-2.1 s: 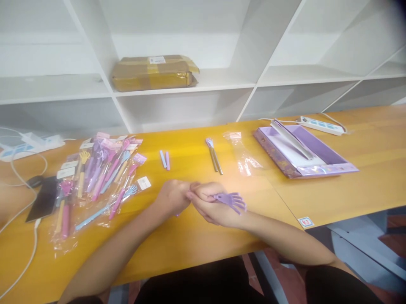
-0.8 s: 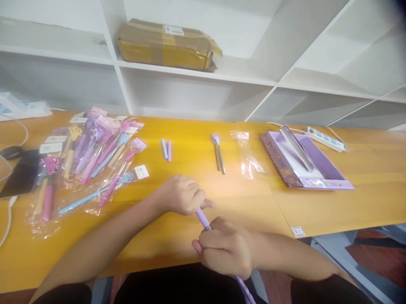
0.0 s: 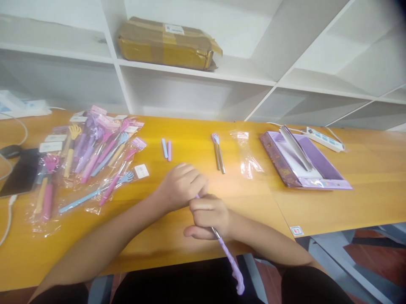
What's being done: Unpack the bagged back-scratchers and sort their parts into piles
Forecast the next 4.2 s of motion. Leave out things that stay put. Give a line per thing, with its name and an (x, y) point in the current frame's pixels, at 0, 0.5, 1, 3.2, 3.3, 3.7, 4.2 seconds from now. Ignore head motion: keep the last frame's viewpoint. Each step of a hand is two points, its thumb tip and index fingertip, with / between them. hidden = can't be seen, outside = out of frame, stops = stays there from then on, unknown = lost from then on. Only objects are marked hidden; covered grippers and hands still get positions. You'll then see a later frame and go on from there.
purple back-scratcher with metal shaft: (223, 245) (211, 242) (214, 246) (197, 179) (192, 184) (183, 226) (179, 233)
purple handle grip: (197, 196) (186, 195) (189, 195) hidden hidden (165, 181) (157, 175)
left hand: (204, 179)/(193, 190) (198, 182)/(181, 186) (198, 178)/(182, 184) unknown
right hand: (179, 233)/(205, 229) (182, 239)/(190, 228) (194, 256)/(202, 238) (158, 165)/(184, 177) (159, 170)/(185, 181) (148, 205)/(171, 211) (143, 243)/(169, 224)

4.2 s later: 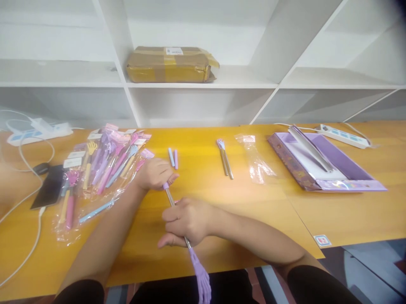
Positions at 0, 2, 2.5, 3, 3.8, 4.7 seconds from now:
purple back-scratcher with metal shaft: (188, 241) (234, 159) hidden hidden (235, 159) (235, 159)
purple handle grip: (165, 184) (171, 156) stops
pink back-scratcher with metal shaft: (133, 180) (133, 180) (133, 180) (140, 178) (175, 196) (168, 189)
pink handle grip: (122, 201) (122, 201) (122, 201) (126, 201) (164, 217) (154, 208)
pink label card: (147, 154) (147, 154) (147, 154) (158, 152) (184, 162) (187, 166)
clear plastic bag: (131, 183) (131, 183) (131, 183) (139, 181) (174, 198) (170, 192)
left hand: (177, 175)/(164, 180) (141, 148)/(140, 147) (149, 161)/(144, 157) (157, 152)/(154, 154) (182, 175)/(184, 184) (186, 166)/(186, 171)
right hand: (154, 251)/(179, 233) (231, 155)/(235, 163) unknown

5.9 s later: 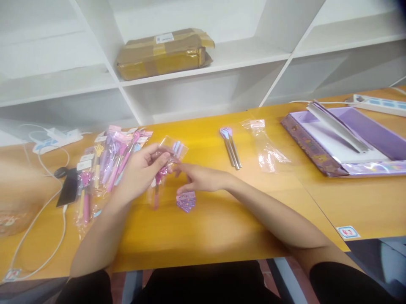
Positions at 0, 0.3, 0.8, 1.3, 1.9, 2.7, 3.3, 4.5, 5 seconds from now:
pink back-scratcher with metal shaft: (159, 180) (178, 172) (224, 160) (225, 180) (207, 154) (194, 177) (185, 230) (247, 144) (239, 142)
pink handle grip: (156, 199) (176, 195) (202, 180) (198, 191) (190, 166) (182, 184) (175, 202) (163, 154) (174, 154)
clear plastic bag: (162, 171) (188, 146) (273, 118) (404, 40) (267, 140) (278, 148) (278, 148) hidden hidden
left hand: (172, 154)/(173, 154) (175, 154)/(188, 152) (202, 194)/(202, 191) (200, 193)/(187, 197) (192, 172)/(195, 178) (187, 175)/(177, 179) (188, 183)/(169, 186) (169, 157)/(172, 151) (169, 162)/(172, 156)
right hand: (175, 194)/(173, 181) (172, 168)/(181, 177) (296, 92)/(258, 106) outside (266, 112)/(256, 107) (161, 179)/(186, 178) (165, 215)/(174, 219) (236, 144)/(238, 137) (237, 138)/(241, 140)

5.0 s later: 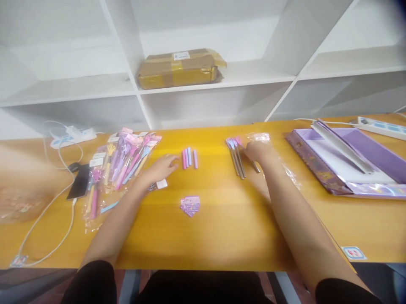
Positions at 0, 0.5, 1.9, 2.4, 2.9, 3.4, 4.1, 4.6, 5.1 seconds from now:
blue back-scratcher with metal shaft: hidden (143, 190) (184, 171) (183, 174) (179, 172) (170, 174) (195, 166) (207, 177) (208, 172)
blue handle grip: (109, 207) hidden hidden hidden hidden (156, 199) (182, 178) (194, 186) (193, 177)
pink label card with white back: (162, 183) (161, 182) (196, 158) (198, 166) (194, 165) (200, 169) (190, 202) stops
clear plastic bag: (136, 194) (141, 191) (198, 173) (187, 179) (180, 181) (170, 183) (213, 143) (249, 139) (278, 152)
left hand: (177, 166)/(180, 161) (154, 190)/(155, 181) (194, 171)/(192, 175) (192, 173)/(191, 177) (188, 169)/(193, 170) (179, 169)/(184, 167) (193, 184)/(191, 179) (200, 195)/(194, 197) (193, 178)/(182, 187)

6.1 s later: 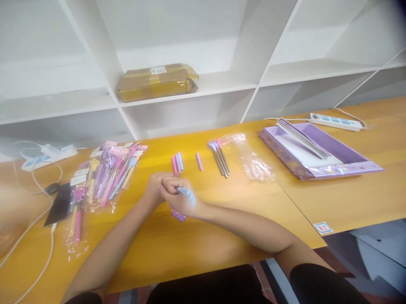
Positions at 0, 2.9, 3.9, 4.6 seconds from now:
blue back-scratcher with metal shaft: (180, 190) (228, 157) hidden (229, 158)
pink back-scratcher with grip: hidden (120, 173) (165, 185) (172, 180)
clear plastic bag: hidden (119, 173) (170, 177) (171, 182)
left hand: (176, 178)/(164, 188) (128, 165)/(124, 160) (171, 173)/(176, 173) (183, 176)/(183, 161)
right hand: (156, 191)/(176, 192) (223, 143)/(226, 144) (185, 153)/(184, 145) (190, 155)/(192, 156)

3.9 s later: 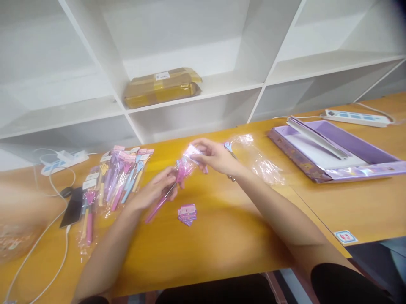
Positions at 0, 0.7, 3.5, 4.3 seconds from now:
pink label card with white back: (187, 211) (187, 211) (187, 211) (212, 247)
pink back-scratcher with grip: (170, 189) (177, 184) (187, 169) (161, 153)
pink label card: (192, 153) (186, 158) (176, 200) (176, 200)
clear plastic bag: (174, 182) (175, 187) (300, 129) (262, 162)
pile of pink and purple label cards: (187, 220) (187, 220) (187, 220) (204, 246)
left hand: (176, 178)/(181, 177) (188, 180)/(188, 165) (194, 192)/(179, 195) (171, 165)/(162, 175)
right hand: (190, 157)/(189, 149) (195, 159)/(197, 160) (279, 88)/(272, 102) (213, 265)/(199, 232)

